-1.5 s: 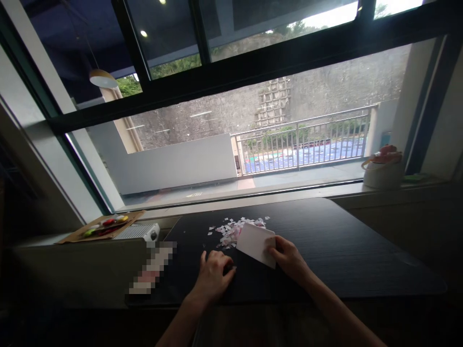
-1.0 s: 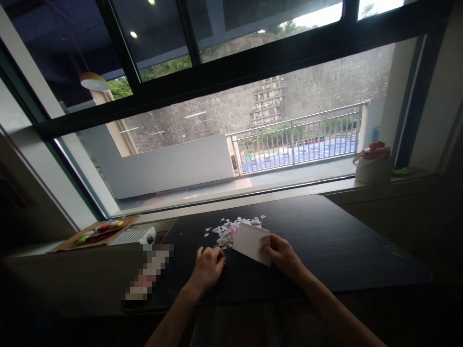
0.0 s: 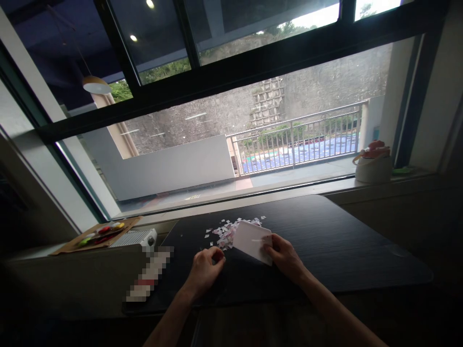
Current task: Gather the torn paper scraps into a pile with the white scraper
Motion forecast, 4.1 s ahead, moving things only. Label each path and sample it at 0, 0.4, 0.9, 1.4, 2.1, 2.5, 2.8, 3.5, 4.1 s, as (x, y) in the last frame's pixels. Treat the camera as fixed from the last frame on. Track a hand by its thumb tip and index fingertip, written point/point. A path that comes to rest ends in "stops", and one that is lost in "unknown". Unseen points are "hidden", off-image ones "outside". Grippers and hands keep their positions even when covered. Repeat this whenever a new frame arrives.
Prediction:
white plastic scraper: (253, 242) (252, 241) (251, 241) (253, 240) (253, 251) (247, 241) (243, 246) (238, 254) (247, 256)
left hand: (224, 260)/(225, 259) (227, 258)/(226, 255) (225, 250)/(226, 252) (223, 252)/(223, 253) (196, 264)/(200, 259) (195, 270)/(199, 262) stops
right hand: (264, 245)/(260, 241) (263, 246)/(260, 245) (262, 246)/(260, 245) (264, 245)/(262, 244) (265, 253)/(264, 254) (258, 243)/(255, 241) (254, 244)/(251, 241) (247, 252)/(244, 248) (259, 256)/(258, 254)

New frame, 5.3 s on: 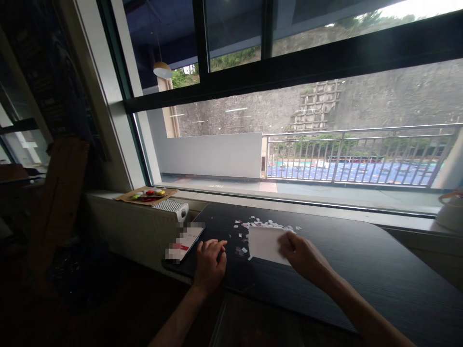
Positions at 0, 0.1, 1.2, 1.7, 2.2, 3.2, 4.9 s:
white plastic scraper: (270, 245) (266, 239) (311, 255) (340, 272) (322, 266) (335, 288) (261, 243)
right hand: (280, 246)/(281, 250) (278, 242)/(278, 246) (324, 259)/(323, 259) (367, 278)/(362, 276) (347, 273)/(340, 266) (358, 293)/(348, 283) (272, 243)/(274, 245)

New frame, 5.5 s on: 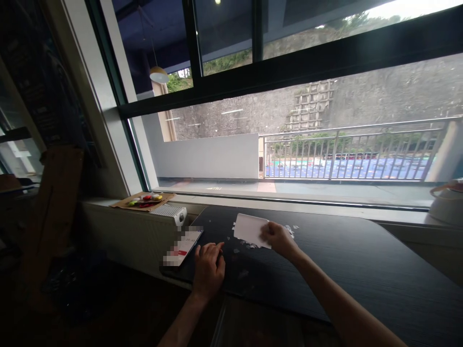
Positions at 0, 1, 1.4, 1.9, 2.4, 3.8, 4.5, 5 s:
white plastic scraper: hidden (246, 246) (256, 253) (255, 261) (282, 260) (263, 264) (273, 274) (274, 282)

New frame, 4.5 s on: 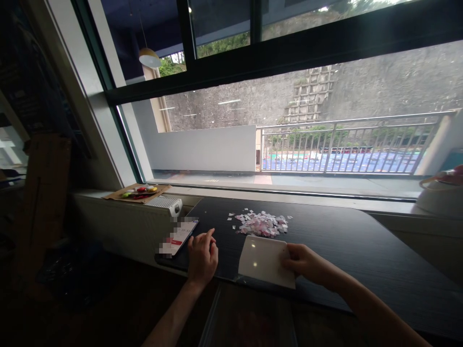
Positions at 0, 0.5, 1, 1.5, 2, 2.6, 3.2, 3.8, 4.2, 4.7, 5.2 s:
white plastic scraper: (266, 261) (266, 269) (276, 271) (281, 267) (299, 255) (297, 252) (299, 252) (280, 242) (279, 247) (297, 265) (295, 264)
left hand: (212, 244)/(215, 231) (212, 244)/(216, 231) (212, 244)/(216, 231) (229, 288)/(235, 281) (231, 291)/(238, 298) (239, 305)/(253, 308) (242, 291)/(252, 290) (224, 241)/(228, 236) (224, 241)/(228, 236) (227, 244)/(230, 242) (252, 278)/(262, 277)
right hand: (280, 267)/(275, 262) (281, 273)/(278, 270) (290, 276)/(290, 275) (296, 272)/(295, 272) (314, 262)/(315, 262) (310, 258)/(311, 261) (312, 254)/(314, 258) (291, 248)/(293, 246) (292, 250)/(292, 247) (315, 272)/(310, 267) (313, 268)/(307, 265)

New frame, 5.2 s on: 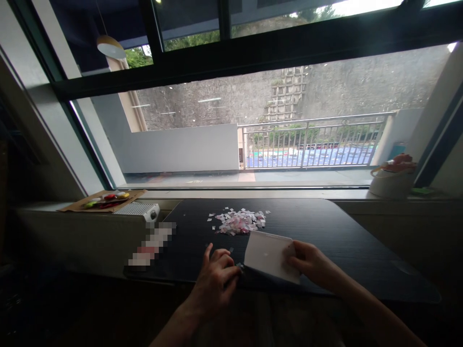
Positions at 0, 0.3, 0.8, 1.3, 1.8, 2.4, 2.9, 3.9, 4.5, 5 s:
white plastic scraper: (271, 256) (279, 260) (267, 262) (293, 262) (294, 250) (297, 257) (303, 265) (305, 266) (305, 262) (303, 265)
left hand: (232, 276)/(242, 274) (233, 283)/(245, 275) (226, 284)/(237, 278) (240, 284)/(243, 278) (211, 246)/(211, 241) (210, 246)/(209, 241) (210, 246)/(210, 242) (200, 246)/(201, 238) stops
right hand: (286, 258)/(282, 255) (295, 265)/(289, 260) (283, 266)/(281, 264) (311, 265)/(308, 266) (311, 254)/(306, 251) (311, 257)/(302, 251) (322, 266)/(309, 259) (319, 267)/(312, 263) (319, 265)/(316, 261) (318, 266)/(311, 260)

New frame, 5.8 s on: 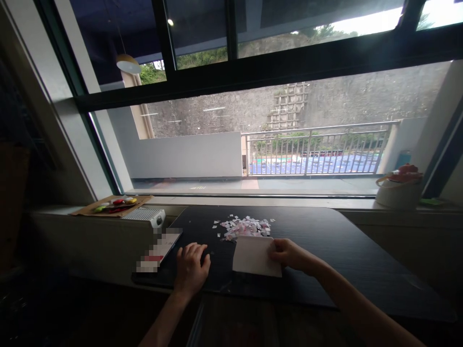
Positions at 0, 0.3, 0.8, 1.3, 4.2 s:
white plastic scraper: (257, 256) (263, 260) (263, 274) (272, 283) hidden
smartphone: (158, 252) (158, 252) (158, 252) (158, 252) (194, 232)
left hand: (206, 255)/(207, 248) (206, 255)/(208, 249) (206, 255)/(208, 249) (206, 256)/(208, 249) (193, 250)/(179, 226)
right hand: (269, 259)/(267, 256) (275, 263)/(271, 258) (277, 275)/(271, 270) (285, 284)/(278, 279) unknown

